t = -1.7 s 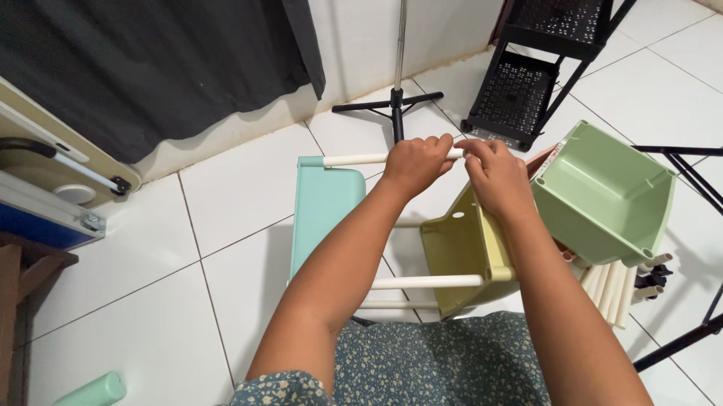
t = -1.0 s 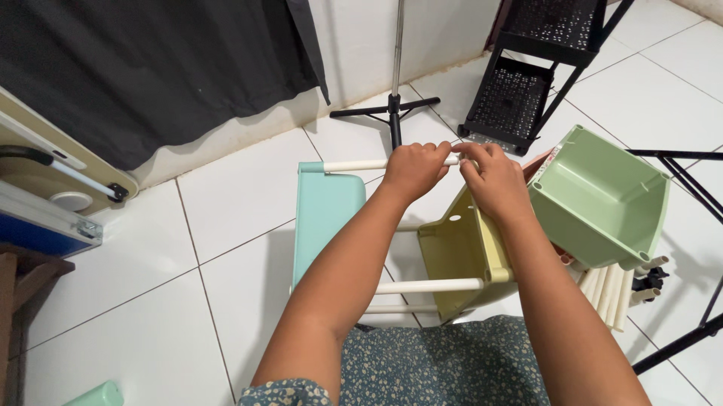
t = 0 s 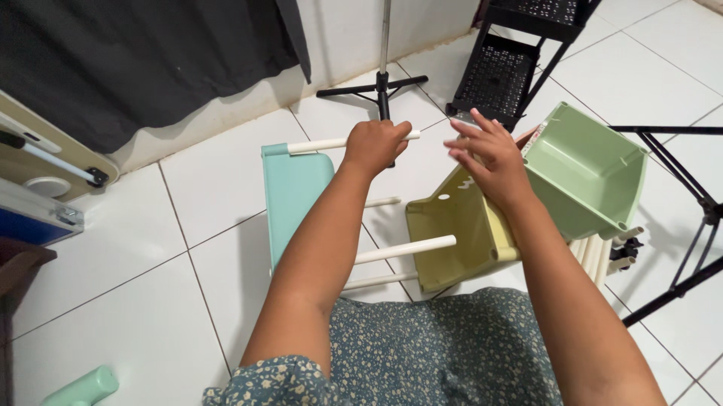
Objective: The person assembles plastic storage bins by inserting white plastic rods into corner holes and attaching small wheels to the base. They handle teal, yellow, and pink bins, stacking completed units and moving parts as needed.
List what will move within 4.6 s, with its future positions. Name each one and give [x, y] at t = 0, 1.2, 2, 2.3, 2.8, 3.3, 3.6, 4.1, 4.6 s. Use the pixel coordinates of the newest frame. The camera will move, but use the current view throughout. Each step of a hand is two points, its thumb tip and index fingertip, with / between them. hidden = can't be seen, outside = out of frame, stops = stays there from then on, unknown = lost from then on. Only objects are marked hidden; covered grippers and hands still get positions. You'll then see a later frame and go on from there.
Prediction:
teal plastic bin: [295, 203] [300, 201] [296, 211] [296, 211] [296, 211] [296, 211] [296, 211] [313, 207] [375, 193]
yellow plastic bin: [458, 231] [543, 118] [643, 136] [604, 144] [597, 151] [592, 147] [578, 147] stops
white plastic rod: [386, 253] [386, 253] [386, 253] [386, 253] [386, 253] [386, 253] [386, 253] [385, 261] [442, 241]
white plastic rod: [352, 141] [367, 138] [360, 135] stops
left hand: [403, 143]/[398, 136] [443, 139]/[442, 122] [581, 157]/[602, 140] [554, 164]/[569, 150] [538, 151]/[554, 140] [523, 158]/[537, 140] [493, 172]/[496, 162] [321, 206]/[299, 184] [360, 187]/[359, 172]
right hand: [454, 155]/[448, 147] [556, 144]/[591, 154] [679, 166]/[680, 176] [632, 190]/[675, 178] [612, 195]/[640, 186] [563, 190]/[586, 177] [510, 188]/[508, 163] [405, 261]/[407, 237] [471, 243]/[476, 224]

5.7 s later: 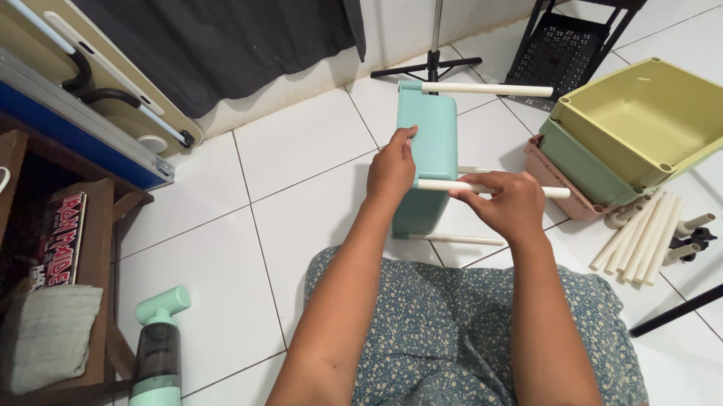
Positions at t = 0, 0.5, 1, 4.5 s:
white plastic rod: [493, 188] [493, 193] [492, 191] [474, 181]
left hand: [409, 143]/[415, 131] [409, 144]/[407, 126] [405, 141]/[397, 143] [396, 141]/[378, 136]
right hand: [449, 195]/[464, 183] [451, 198]/[468, 186] [449, 194]/[476, 187] [621, 262]/[651, 253]

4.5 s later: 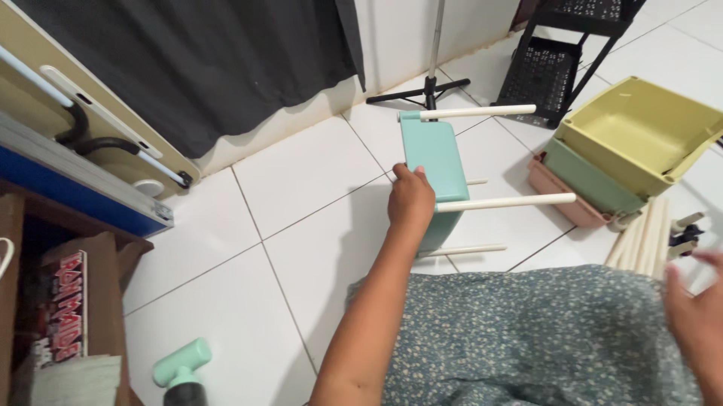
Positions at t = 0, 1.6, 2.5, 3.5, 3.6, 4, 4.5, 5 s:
teal plastic bin: [435, 180] [451, 167] [451, 167] [431, 166] [432, 163] [431, 162] [439, 163] [432, 158]
white plastic rod: [505, 203] [505, 203] [505, 203] [510, 183] [510, 178] [511, 171] [540, 142] [650, 80]
right hand: [650, 267]/[677, 256] outside [544, 13]/outside [452, 195]/[479, 181] [453, 192]/[481, 178] [463, 187]/[485, 170] [507, 167]/[493, 162] [602, 135]/[602, 122]

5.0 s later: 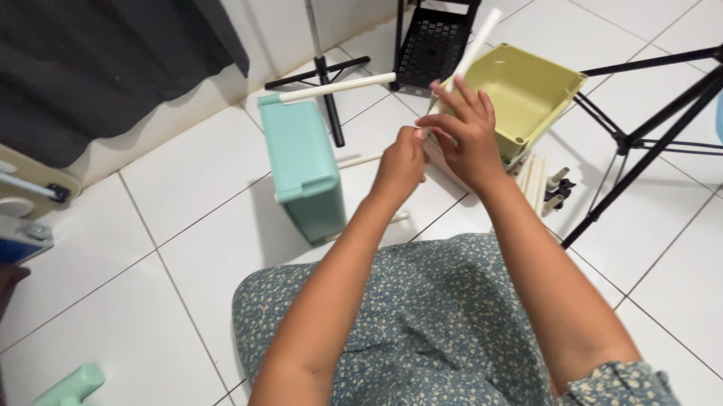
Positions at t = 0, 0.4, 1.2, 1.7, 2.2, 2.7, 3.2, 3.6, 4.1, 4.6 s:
teal plastic bin: [303, 167] [303, 167] [303, 167] [303, 167] [303, 167] [303, 167] [298, 161] [301, 170] [321, 190] [322, 187]
white plastic rod: [461, 73] [567, 100] [544, 188] [539, 188] [537, 198] [537, 198] [537, 198] [537, 198] hidden hidden
left hand: [422, 133]/[421, 134] [528, 162]/[524, 165] [526, 212]/[522, 205] [525, 209]/[524, 201] [486, 209]/[491, 189] [359, 172]/[351, 152] [322, 162]/[288, 143] [336, 190]/[288, 156] [319, 160]/[299, 141] [291, 115]/[279, 114]
right hand: [434, 130]/[426, 119] [543, 148]/[557, 131] [536, 221]/[549, 201] [534, 212]/[540, 197] [506, 182]/[509, 165] [379, 181]/[377, 157] [333, 193]/[329, 170] [349, 190]/[345, 175] [339, 192]/[337, 172] [325, 195]/[328, 171]

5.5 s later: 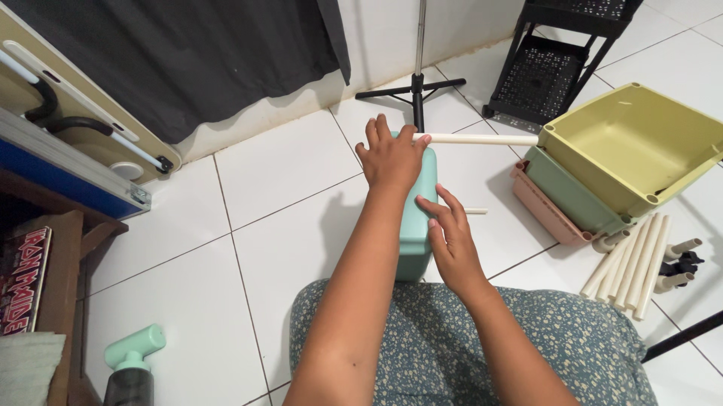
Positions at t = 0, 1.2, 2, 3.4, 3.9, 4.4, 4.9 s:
left hand: [425, 139]/[411, 134] [385, 129]/[372, 128] [389, 128]/[389, 127] [397, 129]/[393, 127] stops
right hand: [432, 222]/[418, 202] [433, 219]/[419, 203] [434, 220]/[419, 202] [422, 150]/[435, 130] [419, 151]/[441, 143] [415, 148]/[444, 147] [413, 138]/[445, 154]

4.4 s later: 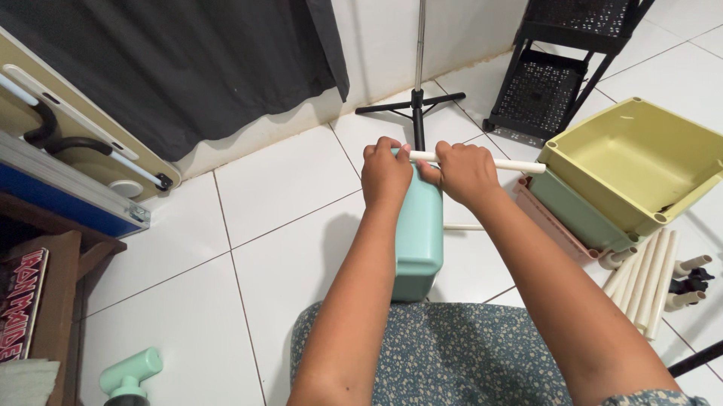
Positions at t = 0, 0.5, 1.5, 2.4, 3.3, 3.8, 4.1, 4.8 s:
right hand: [418, 166]/[448, 165] [416, 157]/[449, 172] [402, 160]/[409, 151] [399, 155]/[406, 150] [400, 152]/[407, 148] stops

